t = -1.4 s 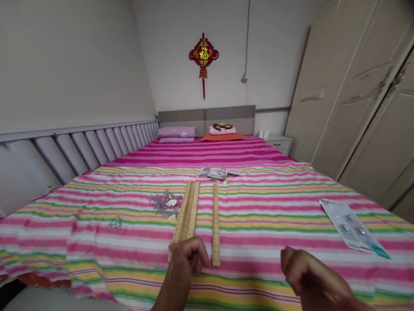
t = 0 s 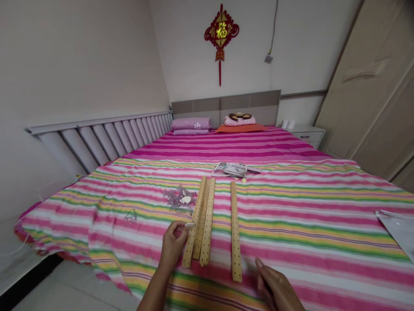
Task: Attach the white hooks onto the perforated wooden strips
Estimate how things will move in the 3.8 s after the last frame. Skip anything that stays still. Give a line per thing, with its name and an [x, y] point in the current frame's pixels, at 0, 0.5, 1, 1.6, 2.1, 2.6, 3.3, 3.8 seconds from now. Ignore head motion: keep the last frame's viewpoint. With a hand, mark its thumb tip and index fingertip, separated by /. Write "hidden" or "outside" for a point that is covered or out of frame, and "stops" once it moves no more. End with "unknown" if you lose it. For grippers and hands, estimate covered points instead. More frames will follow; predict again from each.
white hook: [190, 225] [225, 257] [239, 266] [241, 272] [244, 266] [238, 261] [237, 259] [241, 258]
left hand: [188, 226]/[186, 227] [219, 259]/[217, 256] [237, 268]/[235, 270] [232, 267]/[231, 261] [238, 269]/[239, 264] [231, 266]/[231, 264] [233, 280]/[240, 266] [235, 273]/[229, 260]
right hand: [257, 258]/[263, 291] [235, 274]/[232, 248] [251, 262]/[247, 264] [248, 263]/[246, 265] [242, 253]/[240, 253] [236, 249]/[236, 250] [236, 249]/[235, 250] [249, 254]/[250, 253]

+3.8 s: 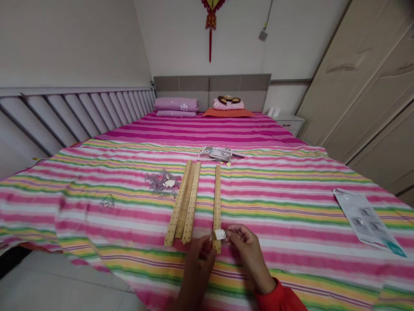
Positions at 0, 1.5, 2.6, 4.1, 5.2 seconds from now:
white hook: [221, 234] [217, 237] [218, 243] [216, 240] [217, 239]
white hook: hidden hidden hidden [163, 183] [154, 191]
left hand: [214, 248]/[210, 237] [212, 233]/[213, 231] [216, 237]/[214, 235] [168, 186]/[168, 177] [162, 192]/[160, 185]
right hand: [228, 231]/[229, 230] [215, 244]/[216, 251] unknown

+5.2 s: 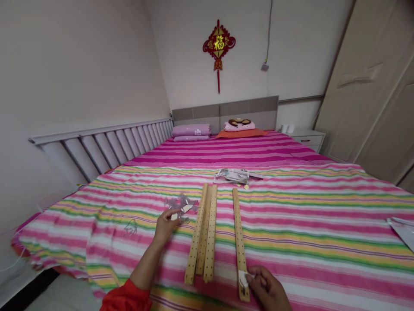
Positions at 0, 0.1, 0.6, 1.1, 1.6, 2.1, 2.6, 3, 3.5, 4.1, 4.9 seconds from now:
white hook: [174, 217] [176, 217] [194, 226] [241, 254] stops
left hand: [182, 218]/[180, 211] [184, 218]/[181, 211] [189, 230]/[193, 219] [240, 248]/[240, 253] [243, 251]/[241, 255] [239, 249]/[239, 253] [237, 250]/[237, 252] [239, 248]/[237, 251] [239, 255]/[240, 252] [180, 209]/[185, 209] [179, 204]/[177, 203]
right hand: [248, 275]/[249, 277] [246, 271]/[246, 274] [218, 244]/[217, 242] [244, 254]/[241, 254] [246, 250]/[249, 259] [244, 246]/[250, 257] [242, 245]/[251, 256] [242, 245]/[250, 257] [240, 249]/[247, 254] [244, 245]/[250, 258] [245, 244]/[251, 257]

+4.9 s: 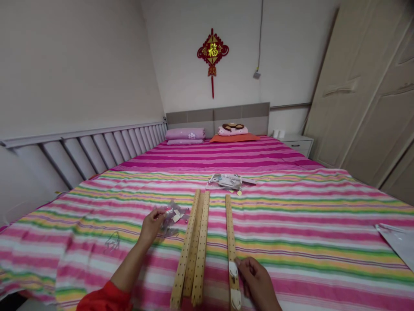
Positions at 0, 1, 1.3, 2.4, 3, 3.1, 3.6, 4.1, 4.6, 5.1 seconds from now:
white hook: [164, 215] [233, 269] [243, 279] [235, 253] [233, 248] stops
left hand: [167, 214]/[165, 213] [219, 276]/[230, 272] [228, 283]/[236, 282] [235, 253]/[234, 254] [230, 243]/[229, 247] [229, 242]/[229, 247] [228, 244]/[228, 247] [228, 244]/[226, 244] [227, 244]/[227, 247] [175, 211]/[174, 219]
right hand: [237, 258]/[243, 273] [251, 263]/[245, 273] [244, 283]/[241, 267] [240, 249]/[239, 248] [233, 240]/[236, 245] [233, 240]/[236, 245] [233, 241]/[236, 246] [232, 241]/[237, 246] [235, 240]/[239, 250] [236, 242]/[238, 250]

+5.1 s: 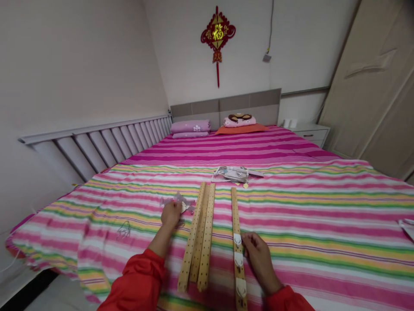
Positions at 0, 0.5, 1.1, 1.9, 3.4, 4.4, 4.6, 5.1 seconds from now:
white hook: hidden [182, 201] [207, 221] [234, 229] [236, 223] stops
left hand: [181, 203]/[180, 210] [182, 200]/[182, 206] [209, 218]/[207, 226] [234, 232]/[235, 235] [236, 226]/[235, 220] [235, 227]/[236, 221] [234, 228]/[238, 223] [187, 204]/[190, 205]
right hand: [242, 234]/[243, 241] [243, 233]/[243, 241] [245, 234]/[245, 238] [237, 228]/[238, 229] [238, 217]/[239, 219] [235, 220]/[241, 222] [234, 220]/[241, 222] [240, 216]/[241, 224]

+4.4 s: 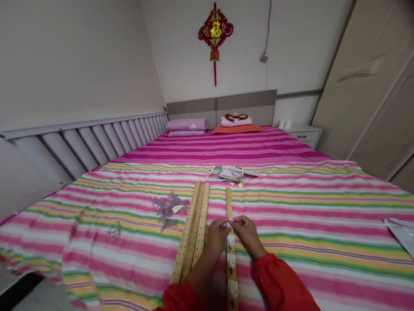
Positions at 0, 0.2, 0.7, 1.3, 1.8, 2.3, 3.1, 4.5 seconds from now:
white hook: [177, 208] [177, 208] [178, 208] [179, 207] [175, 207] [214, 205] [236, 214] [235, 210]
left hand: [228, 227]/[230, 220] [228, 228]/[231, 222] [180, 204]/[184, 205] [173, 206]/[176, 206] [177, 205]/[170, 209] [213, 206]/[214, 206] [234, 220]/[242, 222] [234, 210]/[233, 211]
right hand: [229, 220]/[235, 221] [228, 220]/[235, 222] [234, 216]/[235, 224] [234, 217]/[234, 222] [234, 216]/[234, 222] [240, 213]/[237, 221] [240, 217]/[236, 216] [237, 209]/[236, 211]

